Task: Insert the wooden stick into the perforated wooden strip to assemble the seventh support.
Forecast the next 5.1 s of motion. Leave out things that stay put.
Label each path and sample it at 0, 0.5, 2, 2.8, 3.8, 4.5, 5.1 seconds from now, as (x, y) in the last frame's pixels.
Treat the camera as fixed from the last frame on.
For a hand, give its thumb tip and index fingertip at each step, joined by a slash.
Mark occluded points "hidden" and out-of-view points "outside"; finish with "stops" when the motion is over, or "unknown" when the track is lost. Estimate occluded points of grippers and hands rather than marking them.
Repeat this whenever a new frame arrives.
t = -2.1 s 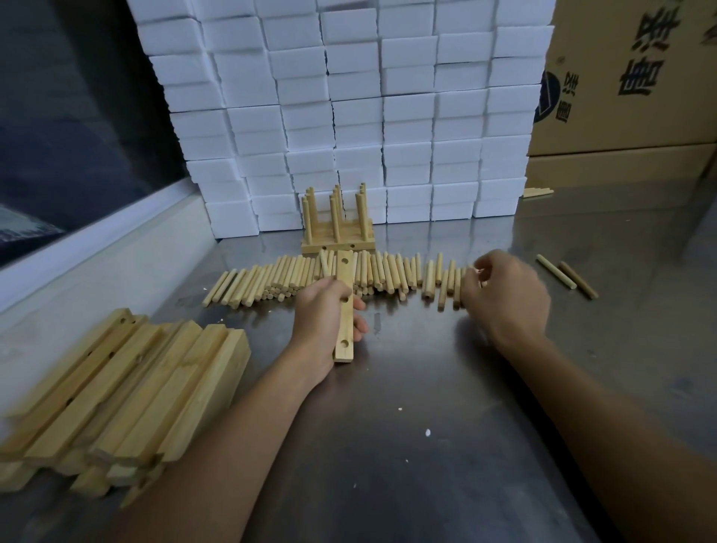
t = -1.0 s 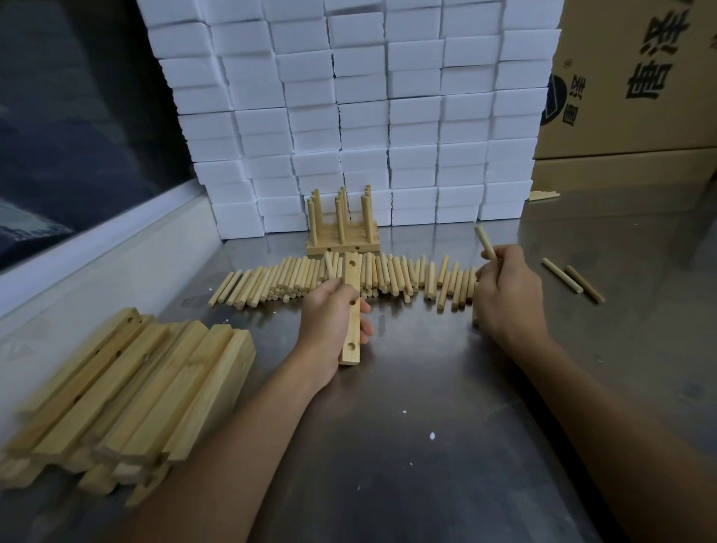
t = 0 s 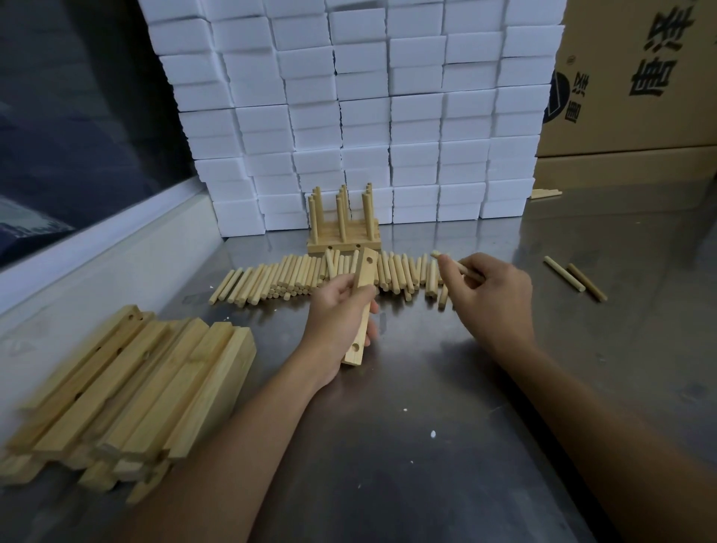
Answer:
wooden strip with three holes: (361, 307) (368, 308) (365, 300) (353, 287) stops
round wooden stick: (457, 266) (406, 270) (416, 270) (388, 238) (377, 236) stops
left hand: (369, 288)/(377, 285) (385, 286)/(392, 275) (370, 301)/(372, 314) (350, 281)/(362, 279) (345, 284)/(353, 282) stops
right hand: (445, 255)/(454, 284) (410, 274)/(408, 276) (419, 263)/(425, 266) (471, 276)/(478, 268) (467, 295)/(487, 312) (474, 277)/(483, 304) (434, 259)/(435, 262)

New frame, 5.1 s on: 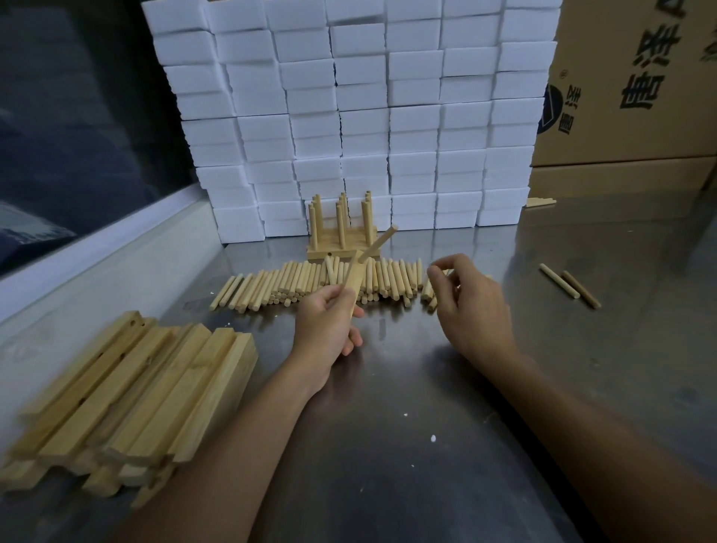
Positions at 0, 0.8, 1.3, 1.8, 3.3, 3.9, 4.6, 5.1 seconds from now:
wooden strip with three holes: (348, 293) (342, 286) (356, 289) (370, 287) (376, 311) (344, 313) (333, 313) (334, 312)
round wooden stick: (378, 244) (346, 221) (359, 225) (395, 229) (394, 246) (348, 243) (329, 239) (330, 238)
round wooden stick: (449, 274) (446, 274) (428, 284) (399, 293) (408, 275) (351, 277) (332, 273) (333, 274)
round wooden stick: hidden hidden hidden (486, 304) (486, 304) (484, 300) (482, 297) (464, 274)
left hand: (346, 291)/(352, 289) (347, 286)/(355, 289) (359, 286)/(366, 294) (371, 289)/(379, 291) (359, 280)/(393, 290) (331, 284)/(365, 297) (328, 285)/(358, 294) (328, 285)/(358, 294)
right hand: (433, 267)/(434, 269) (428, 261)/(431, 273) (411, 268)/(410, 271) (386, 289)/(384, 283) (389, 280)/(386, 285) (437, 280)/(432, 296) (490, 306)/(498, 304) (466, 288)/(466, 282)

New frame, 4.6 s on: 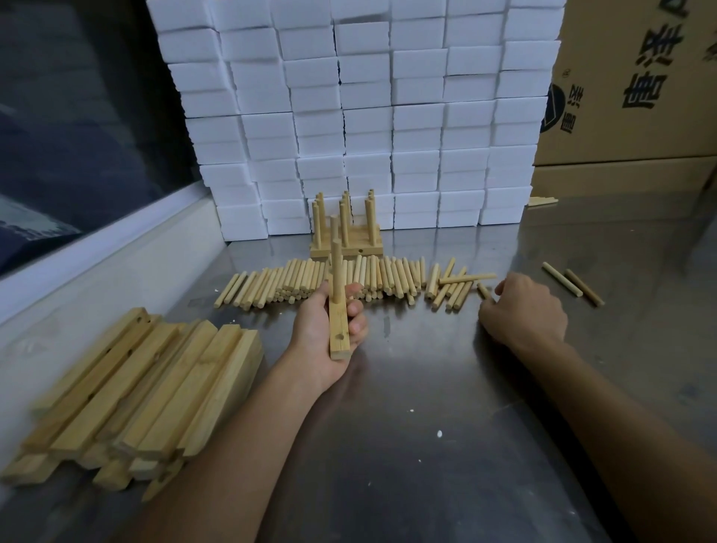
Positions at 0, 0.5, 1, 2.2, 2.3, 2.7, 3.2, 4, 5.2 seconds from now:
wooden strip with three holes: (338, 310) (339, 310) (340, 309) (339, 310) (338, 311) (339, 311) (339, 313) (340, 313) (391, 296)
round wooden stick: (334, 236) (335, 235) (337, 236) (333, 237) (332, 238) (332, 239) (336, 244) (330, 244) (348, 254)
round wooden stick: (337, 271) (338, 271) (339, 272) (338, 272) (337, 273) (338, 273) (341, 275) (340, 274) (390, 256)
round wooden stick: (486, 294) (469, 272) (441, 288) (368, 301) (367, 301) (353, 307) (350, 304) (351, 301) (432, 253)
left hand: (333, 282)/(363, 292) (333, 283)/(363, 291) (331, 283)/(363, 291) (329, 285)/(365, 292) (329, 286)/(367, 292) (332, 282)/(366, 291) (329, 284)/(361, 294) (323, 283)/(357, 290) (351, 289)/(350, 282)
right hand: (494, 304)/(501, 302) (470, 286)/(470, 280) (416, 274)/(429, 297) (366, 296)/(361, 297) (366, 297)/(361, 297) (348, 311)/(348, 311) (338, 308)/(340, 310) (332, 307)/(349, 317) (434, 277)/(431, 277)

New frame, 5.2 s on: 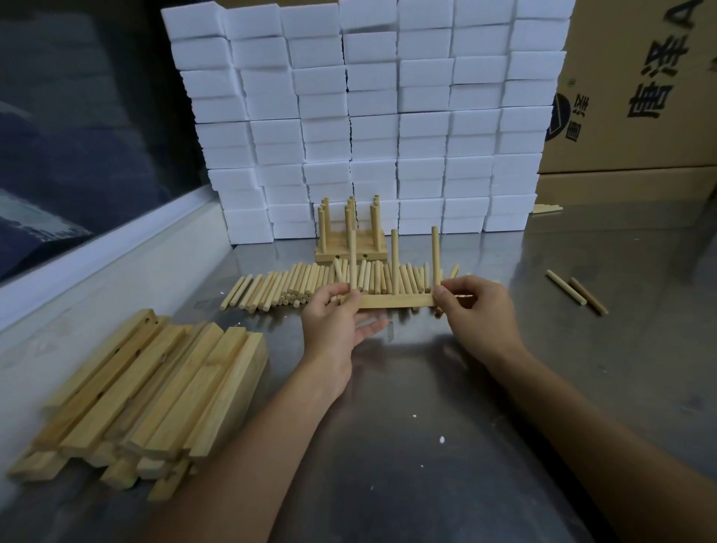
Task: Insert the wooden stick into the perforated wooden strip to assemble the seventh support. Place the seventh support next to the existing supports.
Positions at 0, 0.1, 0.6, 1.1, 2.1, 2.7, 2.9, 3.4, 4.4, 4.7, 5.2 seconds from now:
wooden strip with three holes: (395, 301) (395, 302) (391, 296) (366, 244) (354, 259) stops
round wooden stick: (353, 260) (353, 260) (352, 256) (334, 216) (324, 232) stops
round wooden stick: (394, 262) (395, 263) (396, 260) (369, 214) (352, 231) stops
round wooden stick: (436, 260) (435, 261) (440, 262) (404, 211) (382, 232) stops
wooden strip with three holes: (229, 393) (229, 393) (229, 393) (229, 393) (229, 393) (229, 393) (235, 392) (252, 390) (387, 329) (406, 317) (367, 316)
left hand: (356, 294)/(354, 287) (355, 292)/(354, 286) (352, 285)/(345, 278) (357, 309)/(353, 319) (354, 310)/(352, 316) (353, 315)/(350, 318) (300, 324)/(300, 317) (273, 344)/(256, 313) (367, 266)/(368, 256) (390, 275)/(390, 272) (355, 279)/(366, 289)
right hand: (438, 283)/(435, 284) (437, 286)/(433, 288) (426, 297)/(431, 300) (399, 238)/(402, 241) (393, 232)/(392, 239) (452, 283)/(448, 293) (451, 283)/(448, 291) (450, 282)/(448, 290) (380, 304)/(373, 301) (388, 296)/(384, 306) (391, 311)/(386, 325)

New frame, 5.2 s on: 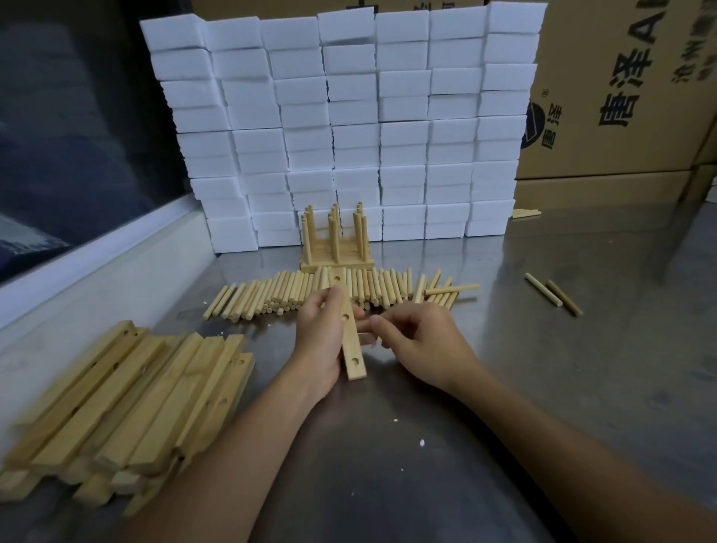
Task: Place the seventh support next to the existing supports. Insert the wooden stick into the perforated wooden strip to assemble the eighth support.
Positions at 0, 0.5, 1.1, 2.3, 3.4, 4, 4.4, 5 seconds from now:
wooden strip with three holes: (347, 322) (346, 325) (349, 325) (349, 326) (366, 329) stops
round wooden stick: (451, 289) hidden hidden (411, 298) (435, 293) (419, 301) (413, 303) (408, 299)
left hand: (337, 286)/(349, 295) (346, 313)/(356, 300) (349, 312)/(356, 294) (354, 298)/(364, 304) (379, 305)/(382, 299) (392, 319)/(392, 289) (388, 323)/(394, 287) (382, 324)/(399, 302)
right hand: (372, 316)/(368, 330) (418, 294)/(416, 267) (445, 301)/(435, 297) (401, 293)/(413, 300) (414, 277)/(414, 278) (399, 294)/(398, 285) (405, 298)/(408, 306) (404, 296)/(404, 313)

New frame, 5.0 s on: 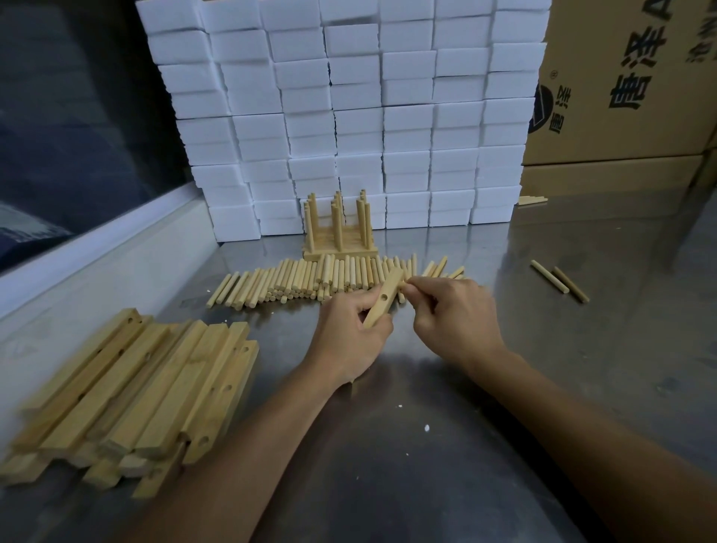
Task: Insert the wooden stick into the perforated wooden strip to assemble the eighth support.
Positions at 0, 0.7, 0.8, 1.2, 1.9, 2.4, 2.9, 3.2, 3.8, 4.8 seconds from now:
wooden strip with three holes: (372, 319) (373, 319) (373, 319) (375, 319) (383, 322) (345, 301) (341, 301) (340, 295) (344, 294) (360, 294)
round wooden stick: (412, 286) (414, 284) (411, 283) hidden hidden (362, 242) (358, 238) (349, 232) (350, 227) (392, 239)
round wooden stick: hidden hidden hidden hidden hidden (448, 291) (451, 292) (446, 295) (449, 264) (393, 297)
left hand: (386, 311)/(404, 290) (387, 309)/(395, 281) (389, 308)/(399, 282) (393, 309)/(398, 287) (395, 317)/(395, 317) (348, 289)/(355, 301) (347, 305)/(350, 296) (347, 297)/(351, 290) (349, 292)/(356, 285) (366, 297)/(379, 288)
right hand: (409, 283)/(408, 300) (409, 277)/(400, 302) (406, 284)/(410, 302) (410, 278)/(409, 309) (418, 272)/(413, 302) (437, 296)/(433, 278) (445, 301)/(444, 301) (442, 287)/(448, 292) (435, 257)/(434, 271) (386, 295)/(378, 284)

